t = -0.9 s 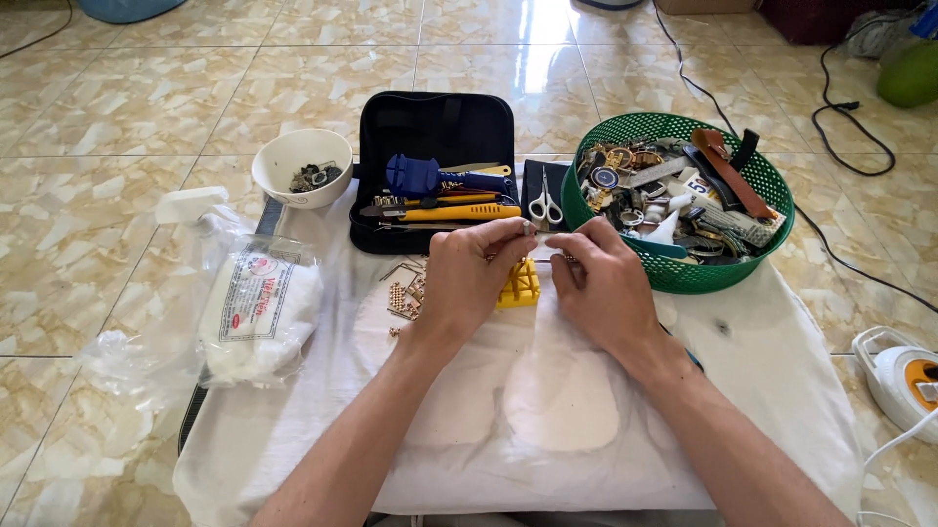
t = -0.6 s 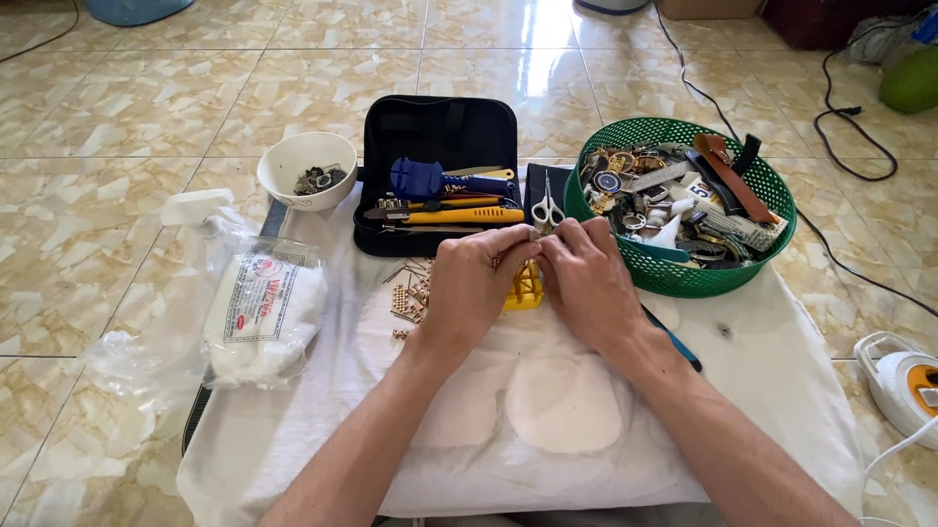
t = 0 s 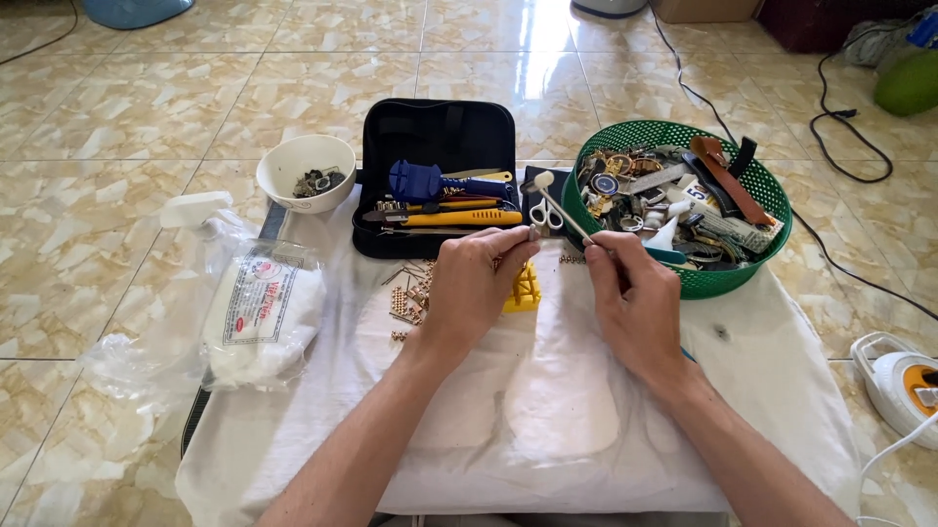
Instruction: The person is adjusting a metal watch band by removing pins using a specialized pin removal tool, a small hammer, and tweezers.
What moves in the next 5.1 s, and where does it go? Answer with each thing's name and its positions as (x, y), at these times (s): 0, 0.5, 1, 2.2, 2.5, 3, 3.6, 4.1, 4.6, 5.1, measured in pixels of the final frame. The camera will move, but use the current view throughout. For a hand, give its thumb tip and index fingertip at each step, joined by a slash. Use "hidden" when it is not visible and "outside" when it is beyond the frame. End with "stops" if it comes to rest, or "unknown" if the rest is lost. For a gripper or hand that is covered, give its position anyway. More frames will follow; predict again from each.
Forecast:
small watchmaker's hammer: (577, 228) (586, 228) (598, 221) (612, 204) (588, 222) (610, 215) (625, 203) (594, 221) (612, 212) (604, 216)
right hand: (594, 247)/(584, 244) (611, 238)/(603, 226) (626, 221)/(615, 220) (641, 216)/(626, 217) (632, 215)/(617, 215) (643, 217)/(630, 219) (651, 212)/(636, 214) (639, 217)/(630, 217) (642, 216)/(626, 218) (635, 220)/(623, 224)

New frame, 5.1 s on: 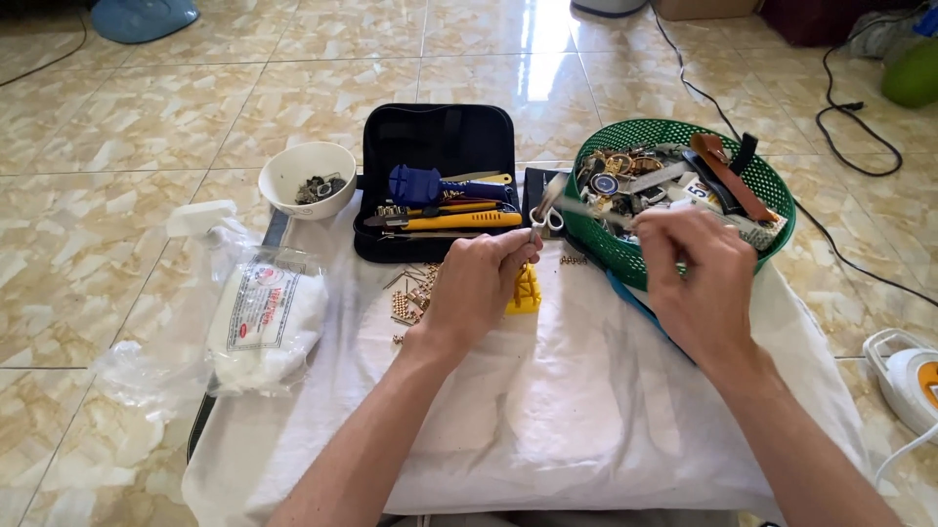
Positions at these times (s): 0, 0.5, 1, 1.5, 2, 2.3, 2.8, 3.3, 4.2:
small watchmaker's hammer: (608, 215) (608, 218) (624, 200) (575, 244) (561, 261) (604, 278) stops
thin metal pin punch: (533, 236) (535, 234) (533, 235) (525, 236) (448, 210) (447, 215) (425, 210) (410, 204) (414, 202)
gold metal-band watch: hidden hidden hidden (493, 261) (448, 285) (447, 287) (439, 282) (435, 272) (434, 274)
yellow watch band holder block: (520, 291) (520, 291) (520, 291) (520, 291) (520, 291) (509, 288) (502, 280) (498, 270) (500, 279)
left hand: (535, 245)/(544, 237) (531, 249)/(540, 241) (533, 253)/(539, 245) (533, 250)/(539, 237) (473, 225)/(471, 209) (473, 230)/(469, 214) (451, 221)/(446, 211) (429, 210)/(431, 199) (433, 209)/(430, 211)
right hand: (639, 219)/(627, 223) (650, 227)/(640, 223) (653, 224)/(647, 217) (596, 247)/(589, 242) (549, 260)/(547, 255) (490, 248)/(490, 241) (497, 251)/(497, 252) (476, 263)/(477, 261) (488, 235)/(485, 233)

